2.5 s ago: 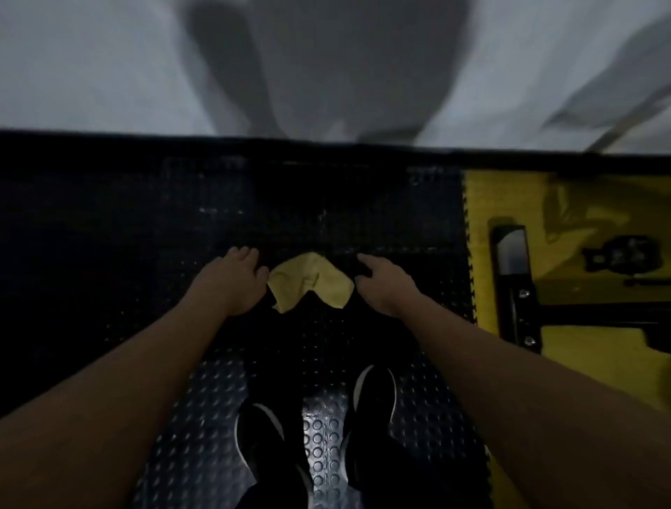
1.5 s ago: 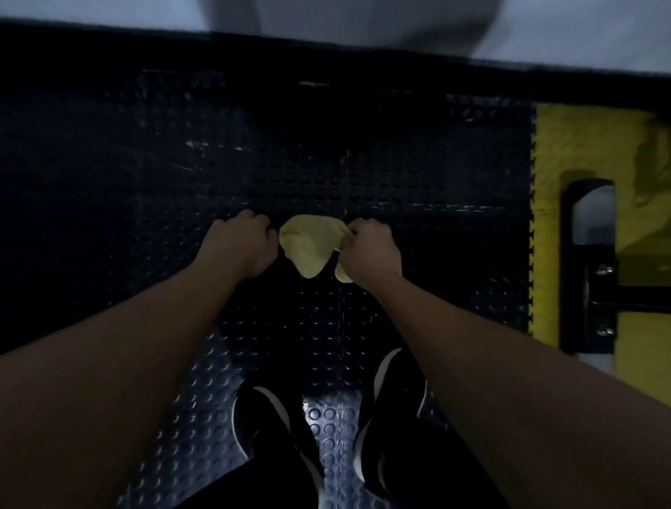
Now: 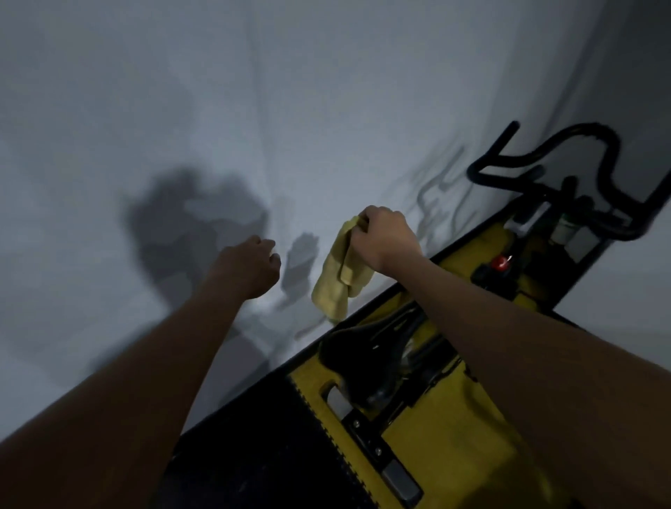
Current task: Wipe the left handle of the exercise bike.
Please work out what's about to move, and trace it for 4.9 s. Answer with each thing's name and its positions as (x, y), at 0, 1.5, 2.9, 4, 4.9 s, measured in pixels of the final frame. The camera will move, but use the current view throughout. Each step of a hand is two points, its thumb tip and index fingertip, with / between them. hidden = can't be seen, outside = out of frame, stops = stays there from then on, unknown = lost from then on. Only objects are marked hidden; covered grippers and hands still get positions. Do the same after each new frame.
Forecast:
yellow towel: (341, 271) (560, 105) (511, 144) (526, 128) (484, 158)
left hand: (275, 252)/(271, 241) (506, 103)/(493, 101) (503, 141)/(492, 144) (518, 113)/(510, 128) (468, 166)/(452, 154)
right hand: (360, 225)/(361, 221) (561, 81)/(554, 82) (549, 128)/(542, 129) (554, 127)/(551, 137) (546, 129)/(556, 142)

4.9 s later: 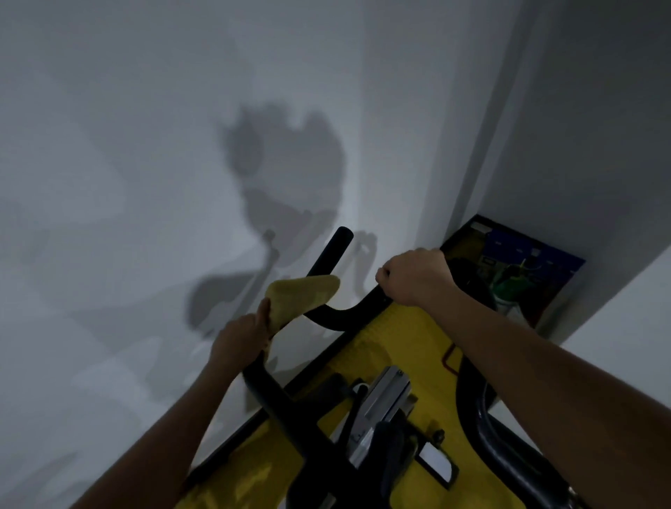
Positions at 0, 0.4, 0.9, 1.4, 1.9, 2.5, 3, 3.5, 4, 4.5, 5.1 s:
yellow towel: (295, 298) (325, 288) (330, 280) (299, 314) (311, 304) (289, 337) (299, 313) (347, 260) (340, 275) (307, 306) (343, 272)
left hand: (263, 320)/(241, 292) (316, 280)/(303, 267) (322, 254)/(319, 267) (269, 305)/(276, 315) (303, 274)/(301, 279) (284, 294)/(279, 309) (308, 239)/(312, 258) (339, 246)/(333, 239) (343, 221)/(344, 252) (282, 298)/(283, 302) (336, 220)/(335, 243)
right hand: (381, 261)/(401, 285) (385, 262)/(408, 286) (378, 263)/(400, 285) (375, 266)/(395, 285) (363, 270)/(392, 290) (372, 277)/(387, 292) (372, 277)/(384, 291) (367, 275)/(384, 291) (365, 275)/(384, 291) (367, 273)/(381, 289) (362, 273)/(379, 290)

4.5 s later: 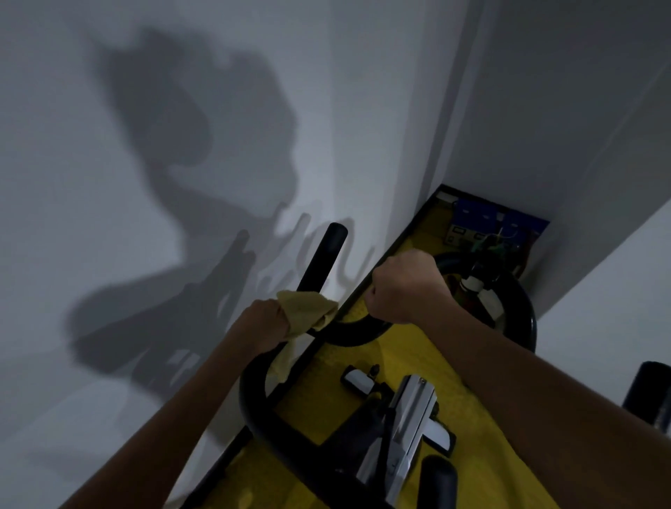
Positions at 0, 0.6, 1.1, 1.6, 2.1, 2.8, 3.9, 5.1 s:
yellow towel: (301, 317) (340, 276) (300, 327) (339, 287) (319, 305) (308, 325) (299, 333) (298, 334)
left hand: (271, 314)/(272, 316) (326, 217)/(325, 243) (285, 341)/(276, 303) (323, 219)/(328, 240) (301, 257)/(303, 277) (292, 290)/(290, 304) (283, 370)/(266, 344) (284, 333)/(265, 308)

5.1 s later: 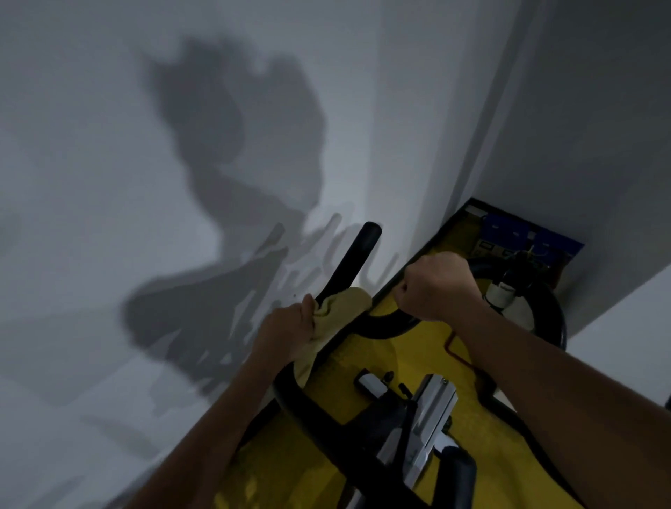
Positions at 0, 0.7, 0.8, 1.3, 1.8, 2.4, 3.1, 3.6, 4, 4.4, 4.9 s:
yellow towel: (327, 323) (334, 335) (330, 333) (348, 256) (348, 284) (340, 289) (346, 288) (348, 291) (340, 283) (318, 233) (211, 168)
left hand: (314, 320)/(298, 295) (329, 268)/(333, 283) (325, 252)/(334, 269) (350, 149)/(360, 174) (365, 225)/(368, 228) (334, 226)/(341, 247) (320, 260)/(333, 254) (346, 247)/(334, 262) (319, 231)/(320, 247) (263, 163)/(278, 174) (175, 70)/(195, 89)

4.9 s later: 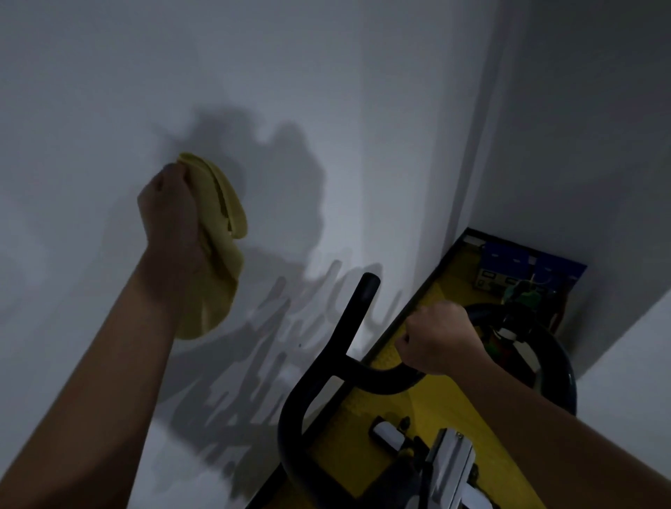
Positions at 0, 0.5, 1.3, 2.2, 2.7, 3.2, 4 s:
yellow towel: (213, 244) (358, 297) (382, 313) (314, 372) (337, 353) (366, 300) (327, 369)
left hand: (179, 164)/(197, 178) (340, 258)/(351, 269) (378, 280)/(364, 295) (315, 361)/(309, 359) (337, 374)/(336, 352) (370, 283)/(371, 287) (321, 356)/(313, 323)

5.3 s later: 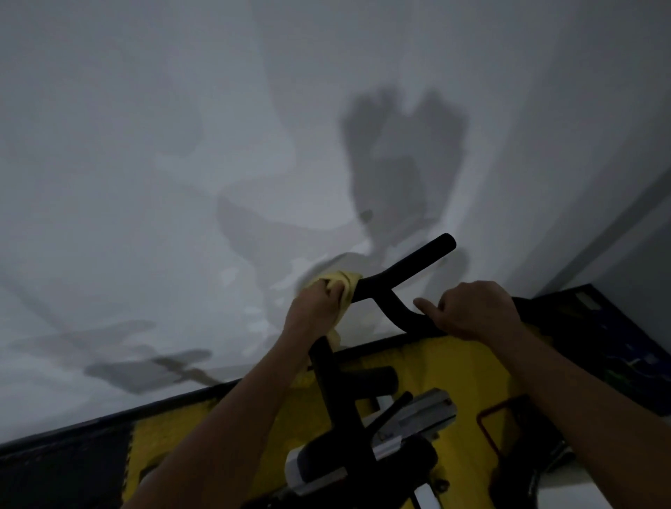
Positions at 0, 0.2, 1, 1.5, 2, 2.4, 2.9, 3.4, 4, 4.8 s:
yellow towel: (335, 294) (339, 298) (332, 336) (331, 378) (338, 390) (342, 398) (370, 471) (345, 376) (359, 409) (367, 433)
left hand: (338, 283)/(332, 298) (338, 289)/(329, 292) (357, 350)/(330, 353) (336, 455)/(332, 411) (360, 409)/(337, 398) (362, 412)/(342, 394) (401, 497)/(398, 491) (372, 366)/(360, 374) (374, 443)/(356, 403) (378, 403)/(363, 372)
right hand: (417, 297)/(459, 317) (413, 300)/(452, 317) (454, 334)/(447, 308) (524, 335)/(494, 298) (538, 356)/(518, 310) (512, 379)/(497, 356) (509, 393)/(515, 394) (502, 388)/(513, 391) (500, 391)/(511, 392) (495, 381)/(499, 378)

